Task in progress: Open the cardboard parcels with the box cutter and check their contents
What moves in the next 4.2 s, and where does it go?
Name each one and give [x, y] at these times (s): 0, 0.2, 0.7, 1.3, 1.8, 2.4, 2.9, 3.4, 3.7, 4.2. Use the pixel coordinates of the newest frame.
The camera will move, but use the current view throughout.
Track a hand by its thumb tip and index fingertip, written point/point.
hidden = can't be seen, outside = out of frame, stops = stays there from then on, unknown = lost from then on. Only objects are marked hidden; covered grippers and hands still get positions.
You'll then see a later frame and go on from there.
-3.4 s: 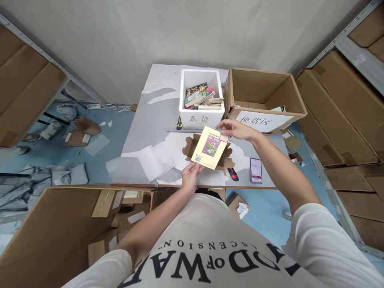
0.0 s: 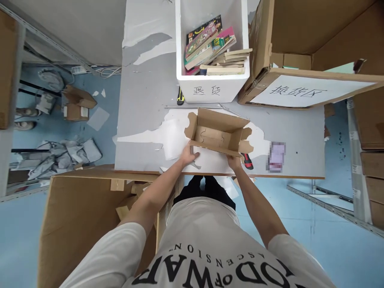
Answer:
small cardboard box with tabbed flaps: [217, 134] [218, 129] [212, 139] [210, 138] [214, 149] [211, 138] stops
red and black box cutter: [247, 161] [247, 161] [247, 161] [247, 161] hidden hidden [243, 150] [244, 148] [245, 146] [246, 143]
white foam wrapping sheet: [174, 142] [174, 142] [174, 142] [174, 142] [183, 175] [196, 166] [200, 171] stops
left hand: [199, 154]/[196, 143] [197, 154]/[191, 141] [191, 160]/[189, 152] [192, 160]/[192, 151] [198, 161]/[184, 145] [202, 140]/[186, 137] stops
right hand: [226, 151]/[225, 148] [231, 151]/[230, 146] [231, 154]/[225, 153] [223, 164]/[224, 151] [229, 166]/[232, 151] [226, 151]/[226, 145] [240, 156]/[245, 147] [207, 139]/[197, 129] [207, 139]/[195, 131] [256, 145]/[236, 138]

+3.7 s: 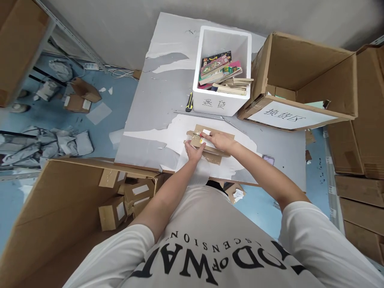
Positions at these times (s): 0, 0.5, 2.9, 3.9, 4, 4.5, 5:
small cardboard box with tabbed flaps: [211, 144] [212, 143] [250, 227] hidden hidden hidden hidden
white foam wrapping sheet: [199, 172] [200, 173] [237, 195] hidden hidden hidden hidden
left hand: [204, 144]/[191, 141] [204, 144]/[191, 142] [245, 233]/[243, 206] [170, 177]/[152, 153] [164, 181]/[144, 161] [120, 237]/[95, 229] outside
right hand: [211, 142]/[201, 134] [251, 153]/[235, 146] outside/[272, 263] [221, 151]/[223, 135] [209, 150]/[210, 133] [134, 189]/[130, 170] [88, 233]/[90, 211]

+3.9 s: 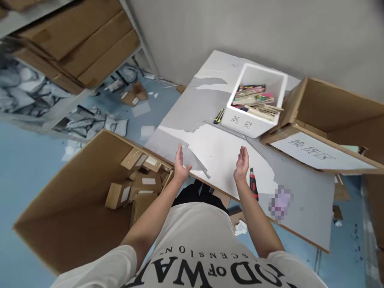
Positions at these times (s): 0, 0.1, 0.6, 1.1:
left hand: [190, 166]/[180, 144] [185, 169]/[173, 148] [134, 203]/[117, 190] [80, 239]/[65, 234]
right hand: [240, 160]/[245, 148] [229, 156]/[233, 143] [159, 167]/[160, 151] [111, 191]/[117, 175]

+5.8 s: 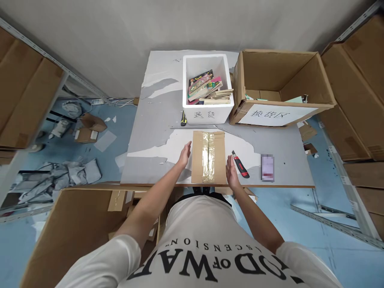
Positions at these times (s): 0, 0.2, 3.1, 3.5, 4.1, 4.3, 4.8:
right hand: [234, 166]/[230, 156] [237, 180]/[230, 173] [231, 158]/[226, 164] unknown

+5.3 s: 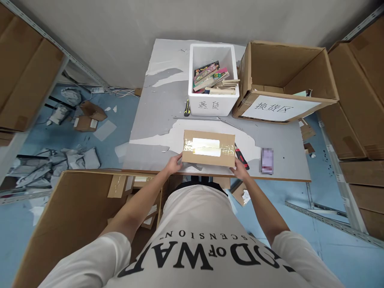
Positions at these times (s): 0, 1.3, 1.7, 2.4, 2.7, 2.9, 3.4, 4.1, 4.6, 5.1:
left hand: [186, 160]/[187, 156] [191, 143]/[186, 151] [189, 163]/[188, 154] [188, 147]/[183, 156] [189, 144]/[183, 155] [189, 145]/[184, 154] [181, 146]/[184, 153] [185, 155]/[183, 159] [187, 145]/[181, 153] [187, 166]/[187, 159]
right hand: [228, 165]/[228, 156] [228, 146]/[230, 155] [225, 168]/[226, 159] [230, 148]/[235, 156] [228, 147]/[233, 156] [228, 147]/[231, 156] [234, 150]/[229, 151] [230, 156]/[230, 159] [227, 146]/[232, 153] [226, 168]/[226, 158]

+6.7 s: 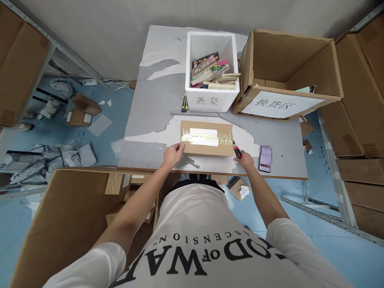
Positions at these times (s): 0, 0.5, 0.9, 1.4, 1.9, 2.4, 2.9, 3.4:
red and black box cutter: [238, 152] [231, 124] [180, 139] [175, 140] [210, 145] [253, 145] [268, 156] [270, 157]
left hand: [184, 145]/[182, 150] [197, 156]/[195, 143] [196, 156]/[196, 144] [196, 155]/[196, 144] [196, 155]/[195, 145] [196, 154]/[196, 144] [203, 159]/[197, 135] [205, 156]/[199, 133]
right hand: [235, 158]/[239, 153] [232, 135]/[230, 123] [199, 139]/[189, 133] [202, 139]/[190, 134] [231, 142]/[217, 139] [263, 148]/[250, 140] [241, 155]/[243, 144] [244, 156]/[242, 145]

